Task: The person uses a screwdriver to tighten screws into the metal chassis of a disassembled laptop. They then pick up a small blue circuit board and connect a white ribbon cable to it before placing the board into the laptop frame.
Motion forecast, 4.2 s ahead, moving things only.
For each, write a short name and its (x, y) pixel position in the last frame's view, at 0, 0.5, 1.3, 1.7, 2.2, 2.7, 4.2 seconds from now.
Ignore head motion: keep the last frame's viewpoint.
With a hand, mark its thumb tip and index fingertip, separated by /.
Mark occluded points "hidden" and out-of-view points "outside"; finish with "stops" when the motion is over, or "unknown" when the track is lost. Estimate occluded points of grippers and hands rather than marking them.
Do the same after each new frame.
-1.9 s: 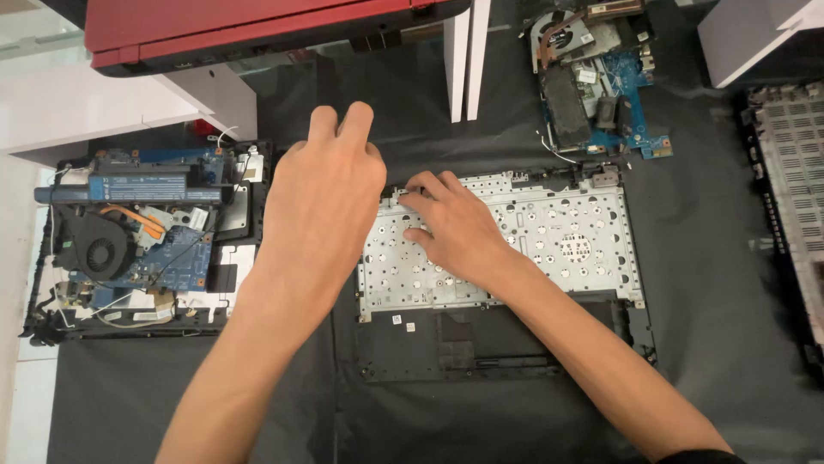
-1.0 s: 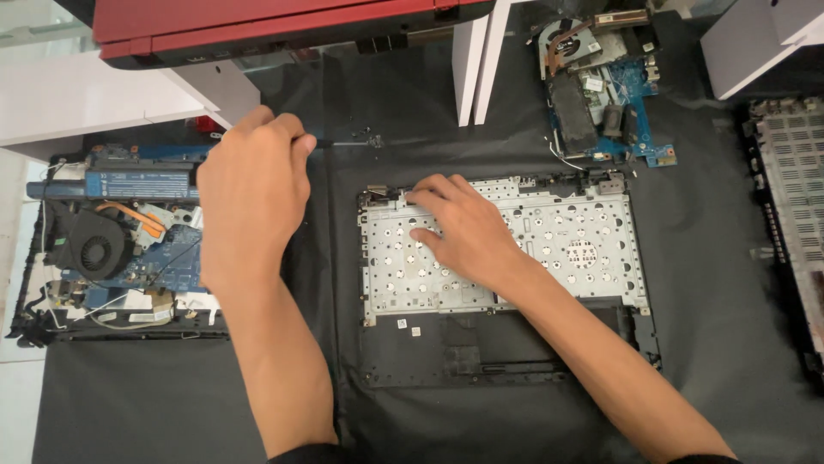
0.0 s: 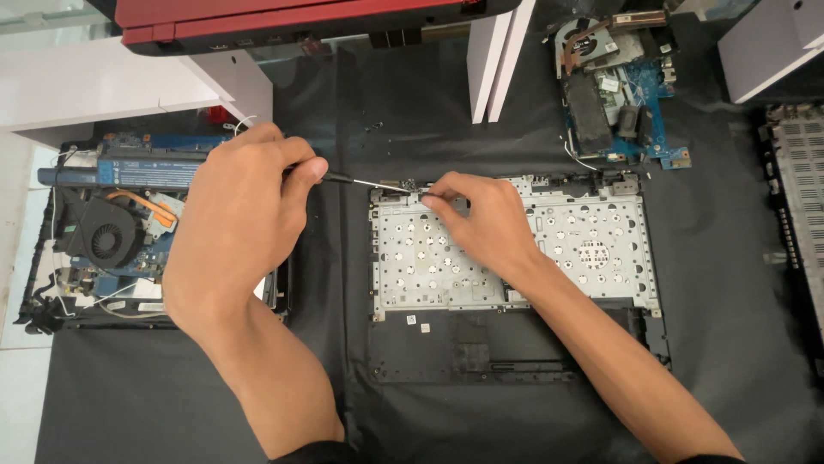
black-handled precision screwdriver: (337, 178) (347, 187) (313, 179) (325, 178) (336, 183) (345, 178) (361, 184)
left hand: (320, 164)/(309, 169) (335, 179)/(323, 171) (302, 166)/(284, 164) (314, 176)/(303, 166) (320, 177)/(308, 155) (333, 162)/(318, 159) (346, 178)/(323, 150)
right hand: (428, 202)/(435, 198) (425, 213)/(430, 205) (423, 232)/(422, 207) stops

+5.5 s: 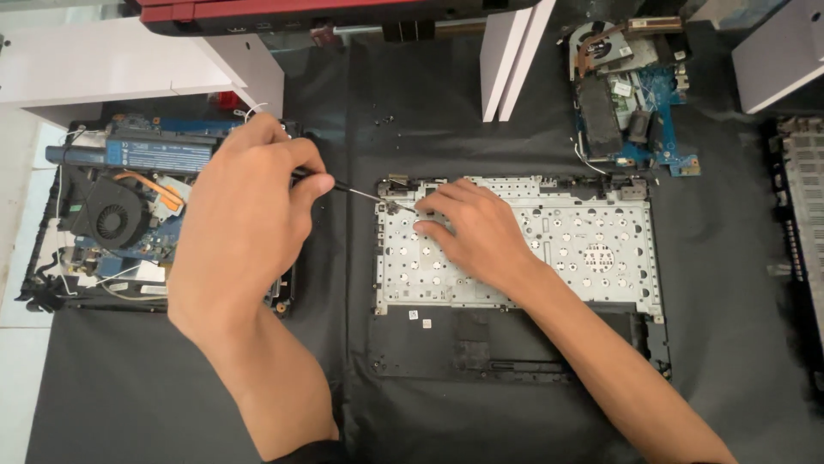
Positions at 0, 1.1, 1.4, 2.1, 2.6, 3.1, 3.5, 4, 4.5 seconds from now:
black-handled precision screwdriver: (339, 187) (264, 143) (265, 145) (288, 144) (309, 177) (325, 186) (324, 187) (320, 187) (325, 192)
left hand: (326, 180)/(316, 175) (244, 137)/(234, 136) (243, 142)/(235, 142) (270, 138)/(264, 141) (287, 173)/(282, 159) (305, 181)/(304, 173) (305, 182)/(303, 177) (302, 182)/(300, 175) (304, 184)/(302, 181)
right hand: (419, 229)/(426, 212) (413, 136)/(408, 127) (406, 138)/(400, 121) (422, 210)/(419, 195) (432, 225)/(429, 210) (441, 218)/(435, 213) (438, 221)/(434, 216) (433, 224)/(432, 219) (429, 231)/(430, 225)

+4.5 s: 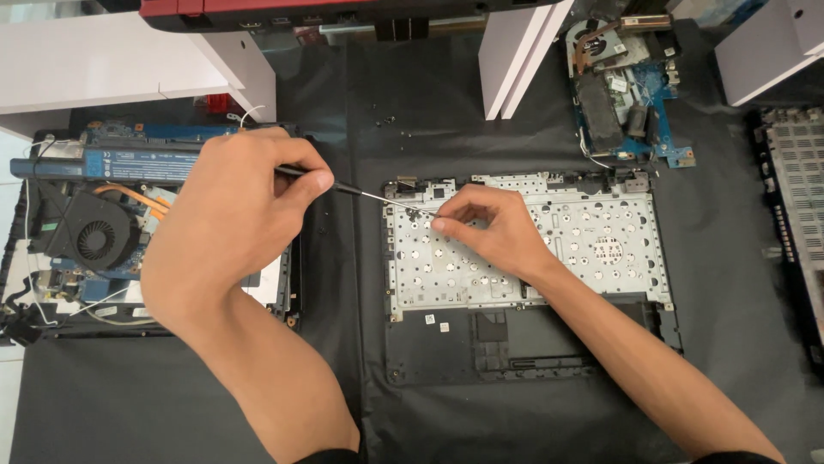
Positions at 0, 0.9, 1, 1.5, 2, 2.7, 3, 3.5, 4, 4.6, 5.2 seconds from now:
black-handled precision screwdriver: (344, 188) (348, 195) (344, 191) (323, 178) (351, 176) (348, 178) (351, 183) (367, 183) (371, 183) (361, 180) (367, 184)
left hand: (323, 180)/(319, 177) (332, 191)/(327, 185) (326, 185)/(320, 178) (308, 167)/(296, 159) (336, 168)/(327, 138) (335, 155)/(329, 136) (336, 155)/(315, 145) (355, 119)/(321, 113) (363, 151)/(359, 112) (348, 146)/(345, 108) (350, 137)/(334, 129)

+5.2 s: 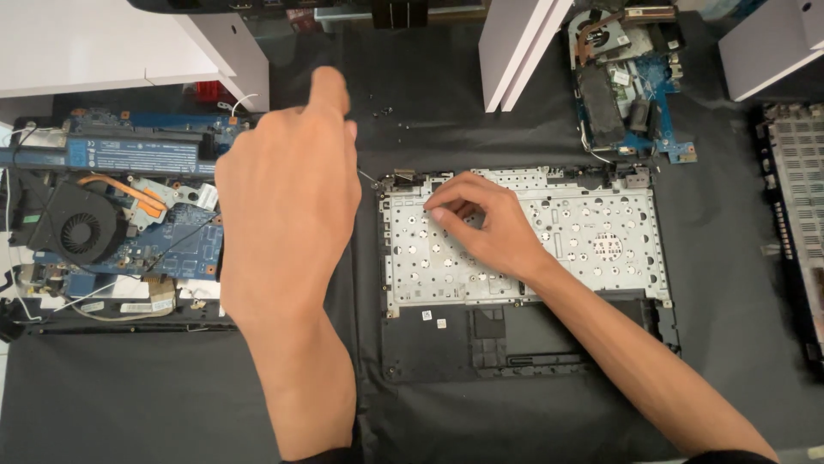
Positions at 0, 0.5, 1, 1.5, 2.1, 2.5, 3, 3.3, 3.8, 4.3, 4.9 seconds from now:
black-handled precision screwdriver: (364, 174) (353, 176) (350, 177) (283, 130) (311, 99) (328, 159) (335, 167) (334, 168) (335, 170) (338, 171) (343, 180)
left hand: (347, 125)/(330, 116) (341, 164)/(304, 179) (331, 162)/(306, 169) (268, 123)/(249, 126) (291, 93)/(282, 97) (304, 144)/(300, 142) (314, 148)/(311, 148) (313, 150)/(311, 150) (316, 152)/(313, 152) (317, 155)/(315, 150) (324, 171)/(318, 164)
right hand: (437, 214)/(430, 207) (436, 213)/(429, 208) (436, 213)/(429, 207) (436, 212)/(429, 208) (437, 211)/(430, 205) (439, 201)/(433, 175) (440, 207)/(432, 194) (437, 208)/(433, 199) (436, 208)/(432, 198) (437, 210)/(437, 206) (432, 216)/(434, 210)

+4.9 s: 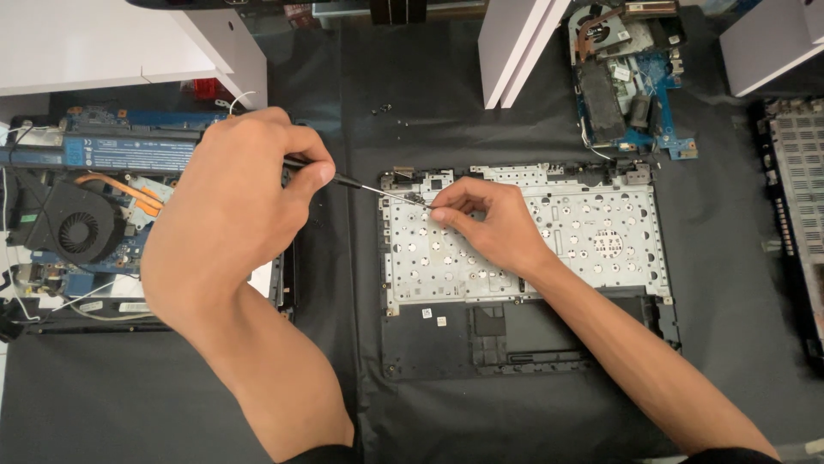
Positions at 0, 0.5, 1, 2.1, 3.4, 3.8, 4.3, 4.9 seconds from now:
black-handled precision screwdriver: (345, 180) (343, 175) (316, 160) (356, 161) (370, 170) (350, 162) (347, 185) (300, 156)
left hand: (326, 171)/(320, 164) (328, 158)/(313, 153) (299, 140)/(284, 139) (351, 114)/(316, 90) (357, 121)/(330, 77) (335, 128)/(319, 91) (328, 172)/(320, 133) (282, 137)/(267, 107)
right hand: (434, 216)/(436, 209) (432, 216)/(429, 188) (430, 218)/(430, 189) (435, 205)/(430, 196) (437, 204)/(430, 197) (437, 205)/(431, 198) (433, 216)/(423, 184) (420, 148)/(419, 141)

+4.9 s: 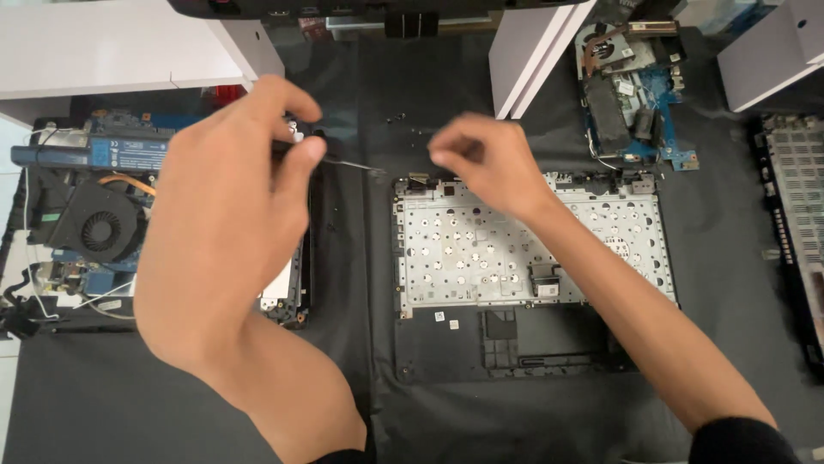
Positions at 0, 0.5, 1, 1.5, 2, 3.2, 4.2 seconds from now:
black-handled precision screwdriver: (331, 159) (312, 132) (357, 96) (361, 95) (366, 102) (360, 109) (350, 105)
left hand: (315, 140)/(302, 111) (290, 114)/(285, 102) (343, 82)/(334, 78) (347, 80)/(340, 76) (349, 85)/(340, 89) (343, 91)/(332, 92) (330, 88)/(322, 92)
right hand: (436, 155)/(435, 149) (426, 126)/(421, 109) (459, 208)/(456, 203) (460, 207)/(455, 201) (464, 198)/(460, 171) (412, 136)/(414, 124) (467, 144)/(459, 129)

